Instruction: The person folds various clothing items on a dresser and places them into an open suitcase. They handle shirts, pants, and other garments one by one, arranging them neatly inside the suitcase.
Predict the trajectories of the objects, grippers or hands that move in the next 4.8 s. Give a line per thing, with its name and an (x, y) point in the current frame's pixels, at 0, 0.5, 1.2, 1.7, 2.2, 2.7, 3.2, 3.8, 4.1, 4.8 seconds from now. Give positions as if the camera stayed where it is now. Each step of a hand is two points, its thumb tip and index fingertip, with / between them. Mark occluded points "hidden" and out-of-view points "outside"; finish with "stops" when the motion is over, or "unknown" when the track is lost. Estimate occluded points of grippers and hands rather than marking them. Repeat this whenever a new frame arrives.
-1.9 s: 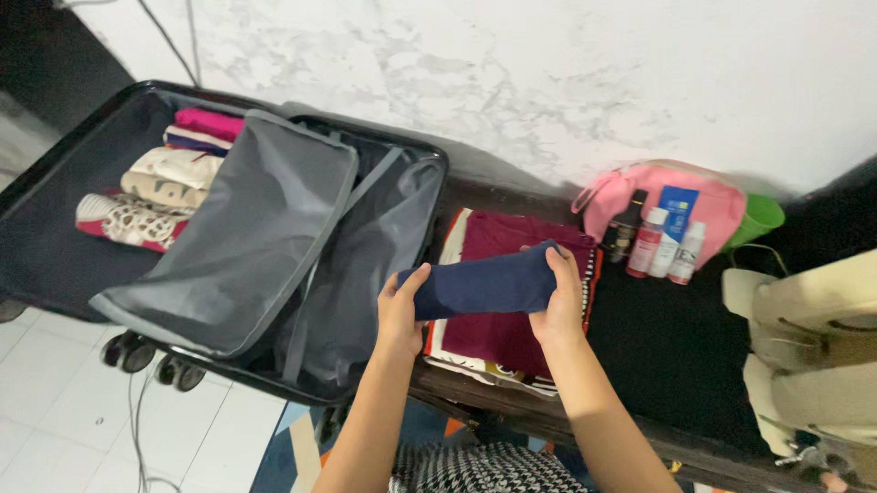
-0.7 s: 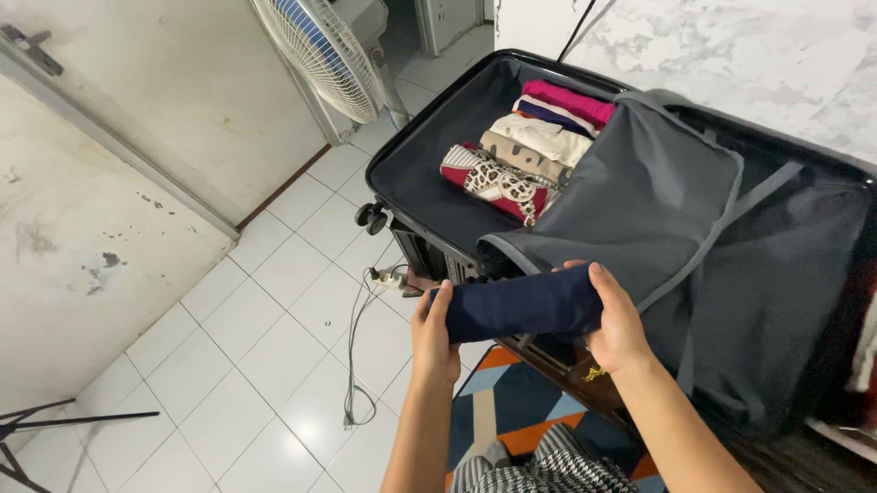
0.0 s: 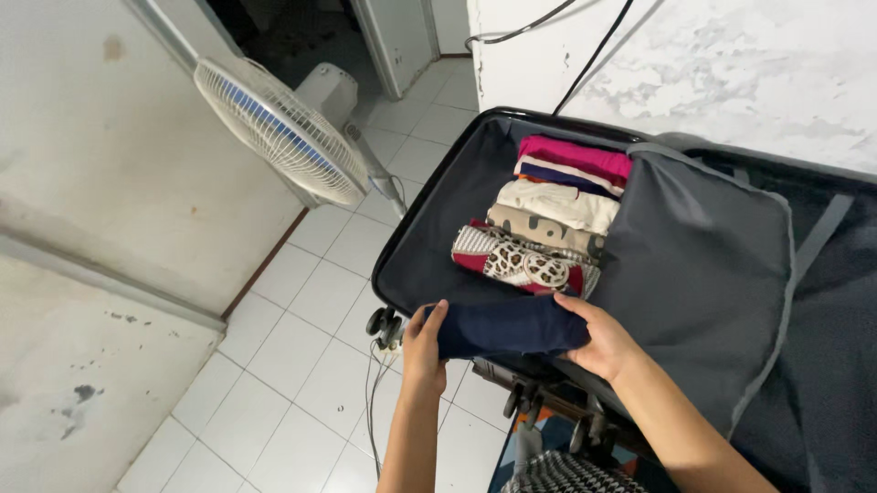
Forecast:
navy blue garment: (510, 329) (510, 296) (514, 294) (522, 291) (528, 294) (541, 288) stops
left hand: (442, 304)/(446, 305) (474, 265)/(475, 264) (488, 308)/(493, 261) (490, 298)/(495, 256) (508, 312)/(543, 243) (517, 311)/(524, 236) (636, 331)/(643, 292) outside outside outside
right hand: (560, 296)/(544, 298) (553, 291)/(557, 279) (557, 311)/(561, 293) (564, 309)/(571, 290) (537, 313)/(560, 253) (519, 306)/(562, 252) (736, 394)/(732, 376) outside outside outside

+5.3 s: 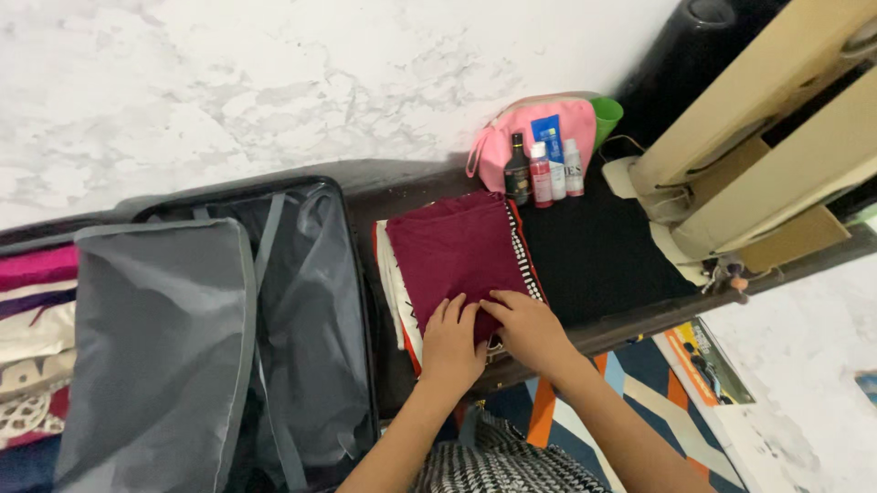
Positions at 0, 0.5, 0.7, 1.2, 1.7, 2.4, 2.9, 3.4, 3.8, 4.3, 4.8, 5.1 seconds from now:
maroon garment: (455, 260) (453, 269) (452, 264) (460, 266) (458, 256) (442, 232) (445, 240) (399, 286) (336, 386) outside outside outside
left hand: (481, 346)/(473, 304) (461, 309)/(447, 296) (451, 289)/(439, 290) (471, 314)/(454, 287) (449, 250)/(431, 252) (416, 230)/(382, 229) (387, 245)/(390, 243) (342, 309)/(342, 305) (255, 441)/(262, 429) outside outside outside
right hand: (500, 332)/(485, 300) (483, 298)/(482, 283) (488, 320)/(481, 291) (487, 296)/(470, 286) (493, 281)/(474, 245) (480, 244)/(470, 203) (483, 238)/(471, 203) (441, 230)/(428, 228) (357, 313)/(355, 324) outside outside outside

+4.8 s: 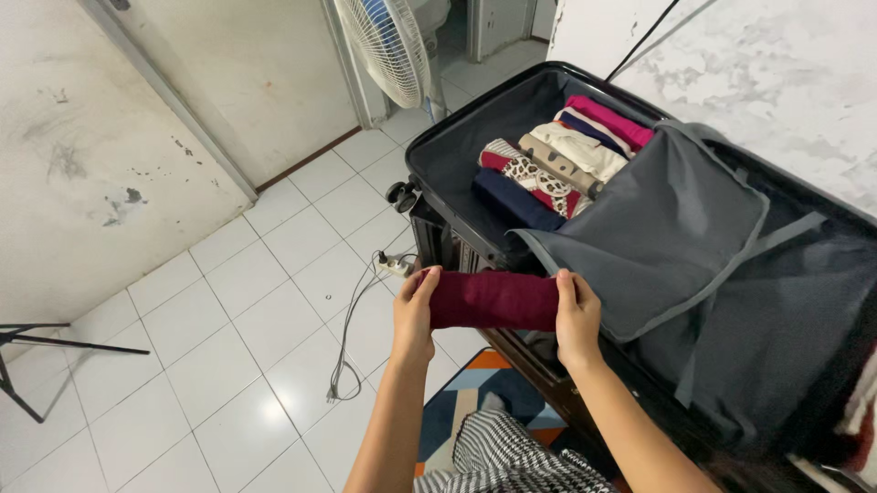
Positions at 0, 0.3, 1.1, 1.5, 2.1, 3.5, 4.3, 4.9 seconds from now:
maroon garment: (493, 300) (476, 248) (509, 198) (504, 218) (517, 217) (527, 214) stops
left hand: (432, 271)/(440, 270) (421, 219)/(430, 220) (463, 200)/(487, 177) (475, 215)/(500, 195) (488, 212)/(508, 188) (663, 295)/(675, 293) outside outside
right hand: (565, 273)/(549, 283) (539, 223)/(524, 228) (527, 215)/(539, 191) (517, 242)/(536, 224) (541, 229)/(549, 217) (703, 399)/(714, 397) outside outside

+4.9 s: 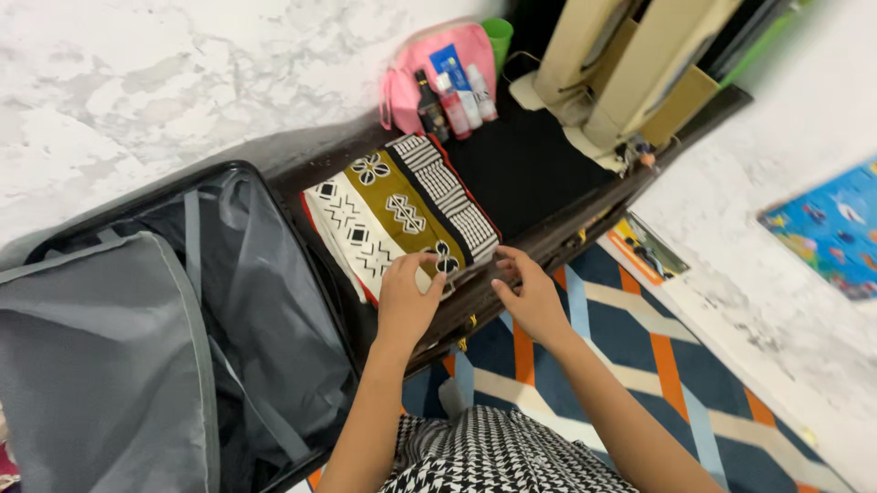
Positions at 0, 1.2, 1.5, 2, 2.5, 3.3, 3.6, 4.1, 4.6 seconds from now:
olive, white and black patterned garment: (401, 216) (393, 227) (392, 226) (387, 211) (391, 216) (392, 209) (390, 198) stops
left hand: (442, 275)/(432, 259) (439, 284)/(401, 246) (431, 277)/(401, 247) (393, 226)/(381, 237) (399, 224)/(381, 207) (386, 197)/(380, 207) (384, 206)/(363, 178) (358, 178)/(338, 180) (315, 182)/(309, 190)
right hand: (495, 285)/(499, 249) (446, 288)/(412, 242) (440, 266)/(420, 249) (426, 223)/(416, 205) (434, 227)/(415, 214) (426, 197)/(408, 179) (407, 179)/(396, 175) (424, 177)/(407, 132) (419, 139)/(419, 129)

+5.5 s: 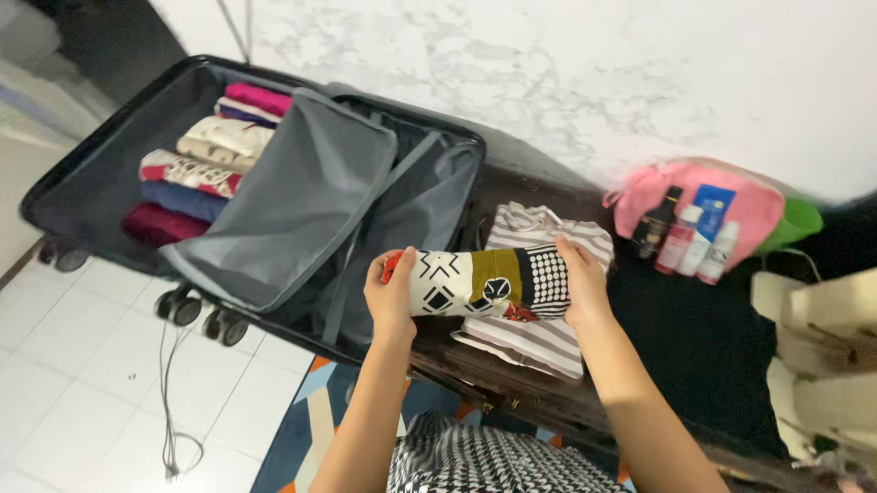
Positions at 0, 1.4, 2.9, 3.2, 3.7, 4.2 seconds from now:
olive, white and black patterned garment: (482, 283) (66, 305) (128, 203) (129, 209) (133, 210) (143, 218)
left hand: (410, 251)/(404, 254) outside (111, 176)/(110, 177) (118, 189)/(128, 190) (107, 199)/(148, 193) (104, 218)/(132, 223)
right hand: (560, 239)/(553, 248) (156, 216)/(157, 233) (167, 194)/(183, 195) (127, 211)/(169, 194) (129, 224)/(181, 202) (134, 228)/(190, 226)

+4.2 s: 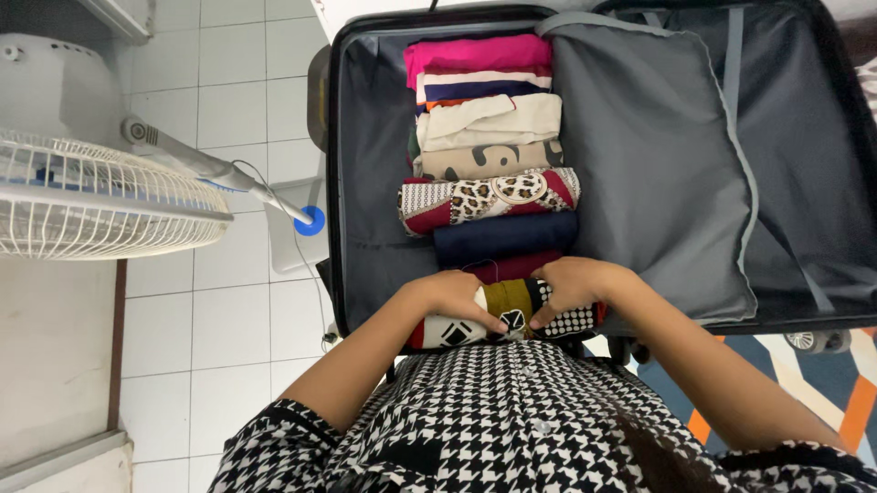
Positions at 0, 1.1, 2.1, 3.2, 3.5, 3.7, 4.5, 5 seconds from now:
left hand: (499, 336)/(476, 319) (522, 300)/(511, 259) (523, 261)/(509, 217) outside outside outside outside outside
right hand: (540, 330)/(540, 289) (569, 283)/(555, 260) (530, 237)/(551, 199) outside outside outside outside outside

